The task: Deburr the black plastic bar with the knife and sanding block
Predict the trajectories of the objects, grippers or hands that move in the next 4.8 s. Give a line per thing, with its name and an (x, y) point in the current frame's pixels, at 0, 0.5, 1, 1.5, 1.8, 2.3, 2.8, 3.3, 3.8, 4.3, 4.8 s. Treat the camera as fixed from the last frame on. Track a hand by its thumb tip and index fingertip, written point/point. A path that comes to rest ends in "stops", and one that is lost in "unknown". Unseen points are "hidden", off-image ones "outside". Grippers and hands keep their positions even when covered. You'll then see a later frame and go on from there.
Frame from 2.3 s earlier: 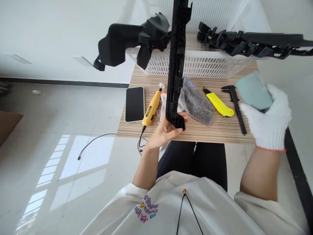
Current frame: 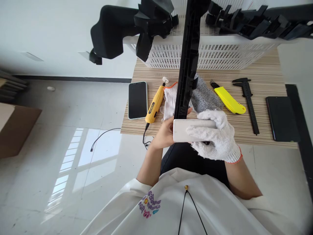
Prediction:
long black plastic bar: (189, 59) (186, 60) (194, 60) (192, 62) (192, 62) (191, 62) (192, 64) (193, 61) (192, 61) (194, 62) (196, 63)
white and grey sanding block: (194, 131) (199, 132) (193, 134) (201, 135) (192, 137) (196, 136) (206, 134) (195, 134) (200, 134) (204, 133) (207, 133)
left hand: (191, 143)/(190, 115) (193, 142)/(192, 113) (192, 141)/(194, 112) (194, 144)/(194, 115) (193, 138)/(196, 115) (194, 143)/(196, 113) (194, 146)/(201, 119) (189, 143)/(197, 128) (187, 143)/(195, 126) (182, 132)/(194, 127) (181, 129)/(193, 124)
right hand: (194, 136)/(188, 132) (202, 139)/(194, 133) (199, 141)/(187, 135) (204, 142)/(197, 136) (198, 142)/(189, 137) (201, 140)/(194, 137) (209, 139)/(204, 135) (201, 139)/(193, 135) (206, 140)/(199, 135) (209, 140)/(203, 135) (210, 141)/(205, 134)

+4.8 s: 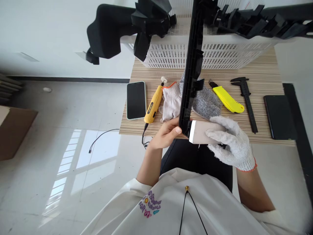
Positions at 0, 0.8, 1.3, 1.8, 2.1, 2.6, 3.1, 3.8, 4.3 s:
white and grey sanding block: (206, 133) (198, 132) (203, 131) (205, 133) (195, 134) (198, 131) (203, 131) stops
left hand: (180, 128)/(192, 124) (184, 131)/(194, 124) (183, 129)/(193, 126) (182, 128)/(195, 125) (186, 135)/(196, 129) (184, 130)/(192, 128) (186, 131)/(194, 127) (180, 128)/(190, 127) (183, 129)/(187, 131)
right hand: (209, 140)/(204, 134) (203, 140)/(197, 133) (207, 139)/(201, 132) (208, 140)/(202, 133) (199, 141)/(193, 135) (202, 140)/(198, 131) (205, 140)/(200, 131) (206, 138)/(201, 128) (207, 137)/(199, 128)

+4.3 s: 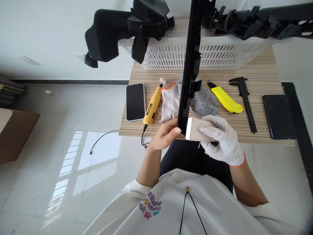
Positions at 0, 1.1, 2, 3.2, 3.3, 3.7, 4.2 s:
long black plastic bar: (191, 63) (196, 64) (194, 64) (198, 63) (197, 64) (198, 62) (195, 63)
white and grey sanding block: (202, 130) (202, 133) (202, 132) (196, 132) (201, 132) (194, 131) (200, 131)
left hand: (182, 130)/(186, 132) (185, 131)/(192, 132) (183, 130)/(191, 130) (182, 130)/(191, 128) (180, 129)/(189, 130) (180, 127)/(185, 129) (175, 127)/(184, 130)
right hand: (206, 138)/(198, 128) (205, 140)/(200, 131) (202, 140)/(200, 131) (197, 140)/(194, 130) (200, 141)/(199, 129) (195, 138)/(192, 128) (200, 141)/(199, 129)

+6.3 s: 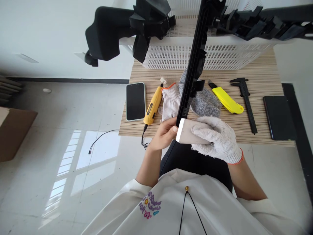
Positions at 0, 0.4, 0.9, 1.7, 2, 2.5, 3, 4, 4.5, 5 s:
white and grey sanding block: (194, 132) (201, 133) (197, 133) (202, 133) (198, 131) (201, 130) (204, 131) (200, 131) stops
left hand: (178, 127)/(189, 126) (175, 126)/(189, 122) (175, 126)/(189, 123) (176, 127)/(190, 122) (183, 128)/(193, 127) (185, 128)/(194, 123) (183, 126)/(195, 120) (181, 126)/(193, 121) (179, 125)/(192, 122) (183, 129)/(194, 121)
right hand: (192, 141)/(188, 129) (199, 141)/(198, 130) (197, 142)/(194, 131) (200, 141)/(198, 130) (197, 139)/(195, 128) (199, 139)/(199, 127) (201, 139)/(201, 126) (198, 139)/(197, 126) (197, 138)/(195, 125) (196, 137)/(192, 125)

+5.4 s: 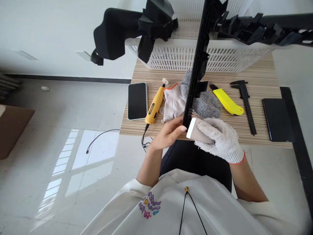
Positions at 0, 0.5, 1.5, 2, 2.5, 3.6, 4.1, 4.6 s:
white and grey sanding block: (201, 131) (203, 128) (206, 122) (198, 135) (201, 130) (199, 132) (203, 125) (207, 120)
left hand: (186, 127)/(196, 121) (176, 123)/(192, 119) (187, 127)/(199, 120) (187, 127)/(199, 120) (188, 127)/(199, 120) (189, 128)/(199, 120) stops

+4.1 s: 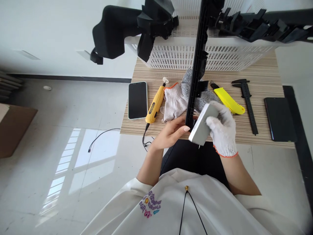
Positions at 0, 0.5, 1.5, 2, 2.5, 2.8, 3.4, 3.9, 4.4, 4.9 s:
white and grey sanding block: (203, 124) (207, 120) (197, 132) (200, 132) (199, 133) (200, 130) (202, 127) (203, 124) (200, 131) (199, 132)
right hand: (202, 119)/(207, 106) (203, 117)/(208, 105) (199, 127)/(208, 121) (201, 122)/(206, 114) (201, 123)/(205, 114) (201, 121)/(204, 114) (202, 123)/(205, 116) (205, 118)/(207, 114) (203, 121)/(206, 115) (202, 122)/(206, 116)

